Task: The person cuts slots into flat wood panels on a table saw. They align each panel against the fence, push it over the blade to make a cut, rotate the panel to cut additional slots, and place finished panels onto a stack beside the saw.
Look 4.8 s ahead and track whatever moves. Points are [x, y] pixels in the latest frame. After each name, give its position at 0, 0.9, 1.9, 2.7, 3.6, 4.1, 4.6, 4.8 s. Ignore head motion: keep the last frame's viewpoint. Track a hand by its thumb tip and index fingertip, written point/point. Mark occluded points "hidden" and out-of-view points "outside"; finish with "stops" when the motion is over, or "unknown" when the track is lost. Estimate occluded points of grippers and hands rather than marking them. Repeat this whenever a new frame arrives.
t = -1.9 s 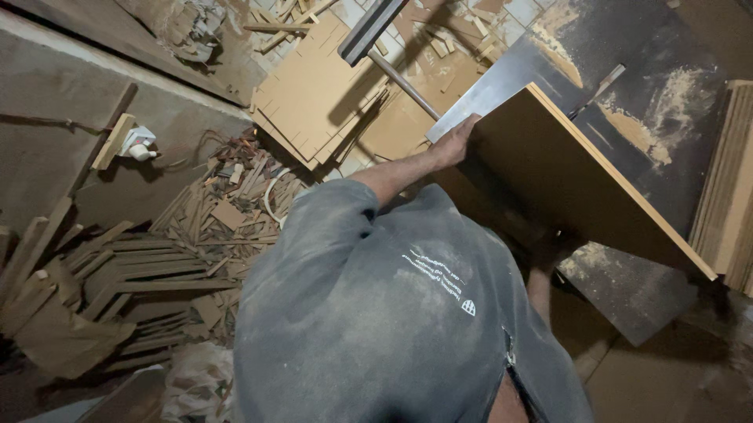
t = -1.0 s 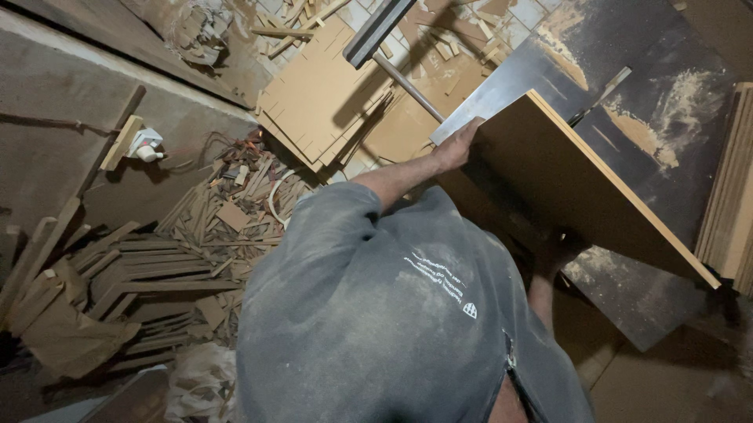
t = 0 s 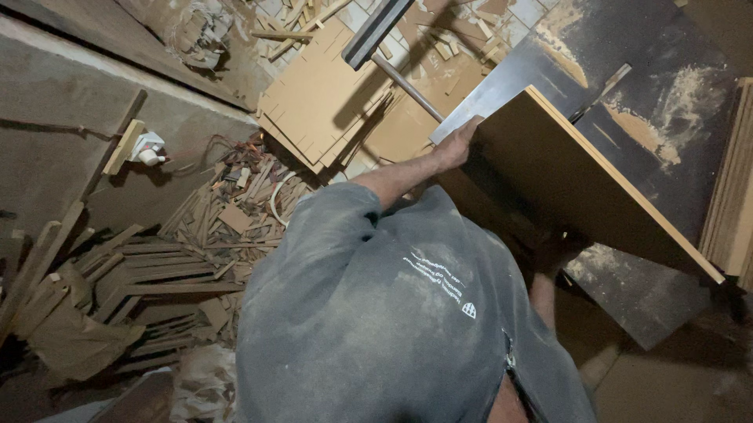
tan wood panel: [572, 183] [569, 171] [532, 218] [558, 195] [519, 210] [536, 189] [551, 176] [517, 203]
left hand: [470, 137]/[495, 99] [482, 140]/[493, 109] [479, 208]/[484, 181] [505, 183]/[514, 155] [466, 198]/[471, 173] [481, 179]/[488, 152] [496, 164]/[504, 136] [464, 187]/[472, 159]
right hand: [563, 209]/[600, 210] [562, 220]/[589, 221] [539, 271]/[564, 268] [565, 246]/[593, 244] [526, 267]/[553, 265] [545, 245]/[572, 241] [559, 231]/[587, 227] [521, 258]/[547, 254]

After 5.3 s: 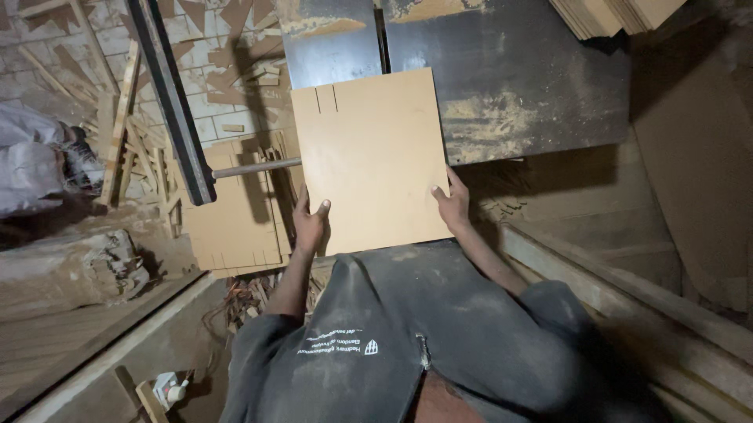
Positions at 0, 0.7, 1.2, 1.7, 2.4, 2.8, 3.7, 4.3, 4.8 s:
tan wood panel: [373, 161] [365, 118] [364, 170] [355, 153] [354, 141] [352, 163] [285, 123] [412, 120] [439, 171]
left hand: [328, 202]/[311, 181] [320, 160]/[297, 140] [319, 209]/[302, 187] [310, 194]/[291, 171] [308, 180]/[292, 157] [317, 209]/[287, 183] [271, 211]/[198, 236] [351, 175]/[323, 143] [389, 205]/[371, 178]
right hand: [433, 188]/[442, 164] [422, 140]/[434, 114] [423, 195]/[433, 172] [413, 177]/[424, 153] [412, 163]/[425, 139] [362, 160]/[357, 121] [375, 93]/[379, 78] [484, 141]/[497, 121] [491, 181]/[502, 159]

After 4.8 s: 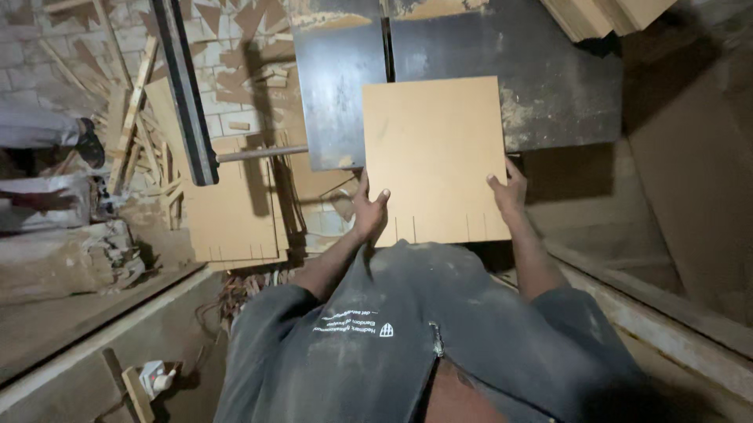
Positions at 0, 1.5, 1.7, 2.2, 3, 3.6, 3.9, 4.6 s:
tan wood panel: [437, 162] [439, 98] [441, 128] [423, 141] [419, 105] [373, 152] [372, 143] [369, 108]
left hand: [387, 193]/[371, 167] [391, 130]/[374, 101] [392, 159]/[376, 134] [378, 175]/[359, 153] [374, 139]/[356, 114] [327, 186]/[309, 163] [325, 178]/[308, 155] [323, 144]/[305, 119]
right hand: [488, 175]/[499, 154] [492, 113]/[509, 93] [492, 146]/[502, 123] [478, 156]/[489, 134] [475, 123]/[487, 102] [429, 168]/[439, 146] [428, 159]/[439, 137] [422, 121]/[436, 99]

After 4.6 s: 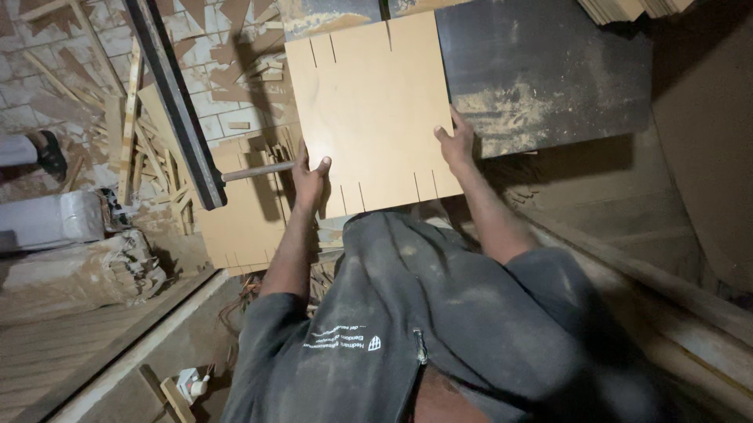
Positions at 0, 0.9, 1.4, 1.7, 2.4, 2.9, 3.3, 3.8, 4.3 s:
tan wood panel: [375, 116] [365, 153] [357, 119] [367, 154] [398, 145] [395, 133] [410, 126] [420, 110] [454, 153]
left hand: [330, 158]/[309, 133] [320, 195]/[298, 170] [310, 162]/[288, 140] [322, 195]/[300, 171] [318, 152]/[274, 129] [310, 125]/[278, 93] [309, 123]/[279, 91] [327, 123]/[296, 96] [386, 166]/[373, 142]
right hand: [433, 125]/[446, 99] [422, 161]/[432, 138] [416, 124]/[427, 98] [424, 158]/[437, 134] [447, 128]/[400, 125] [504, 130]/[500, 102] [484, 133]/[486, 116] [486, 124]/[499, 114] [521, 162]/[538, 139]

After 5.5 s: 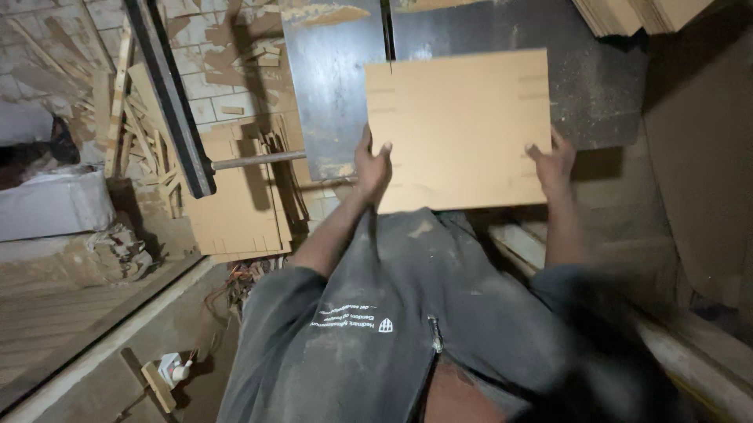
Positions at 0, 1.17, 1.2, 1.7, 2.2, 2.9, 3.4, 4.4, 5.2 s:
tan wood panel: [459, 132] [425, 111] [426, 115] [374, 147] [370, 125] [347, 153] [340, 138] [292, 182] [419, 116]
left hand: [388, 145]/[377, 120] [357, 127]/[344, 101] [357, 130]/[344, 104] [307, 158]/[288, 135] [304, 139]/[286, 113] [281, 167]/[265, 146] [275, 149]/[255, 123] [339, 174]/[373, 133] [330, 111]/[309, 75]
right hand: [525, 145]/[543, 124] [493, 120]/[508, 98] [493, 124]/[508, 102] [448, 157]/[460, 135] [443, 128]/[457, 105] [423, 156]/[433, 134] [415, 140]/[425, 114] [377, 160]/[363, 119] [482, 96]/[512, 72]

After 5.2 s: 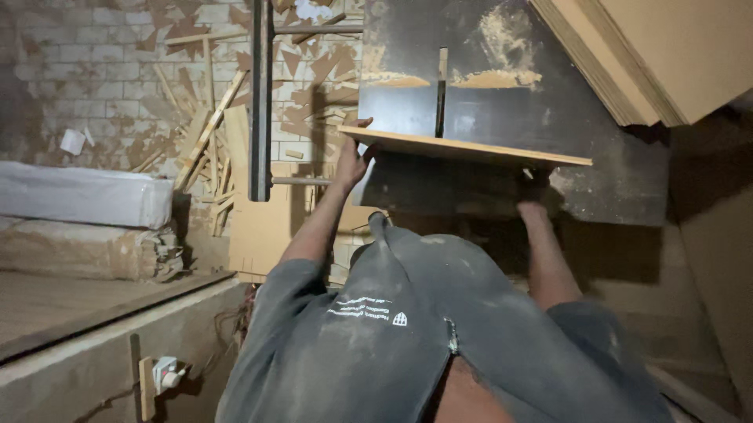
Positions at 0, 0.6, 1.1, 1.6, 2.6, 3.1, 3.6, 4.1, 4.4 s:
tan wood panel: [456, 159] [460, 132] [463, 132] [476, 198] [493, 167] [459, 191] [459, 165] [440, 203] [412, 188]
left hand: [383, 141]/[373, 111] [379, 128]/[365, 93] [387, 134]/[363, 104] [415, 193]/[407, 170] [433, 163]/[419, 139] [401, 191]/[390, 170] [403, 161]/[391, 137] [381, 197]/[371, 178] [357, 184]/[345, 162]
right hand: [514, 152]/[542, 137] [515, 143]/[539, 128] [519, 149]/[551, 132] [537, 211]/[556, 197] [554, 179]/[573, 164] [523, 205]/[538, 189] [520, 172]/[539, 154] [502, 215]/[515, 199] [476, 200]/[488, 182]

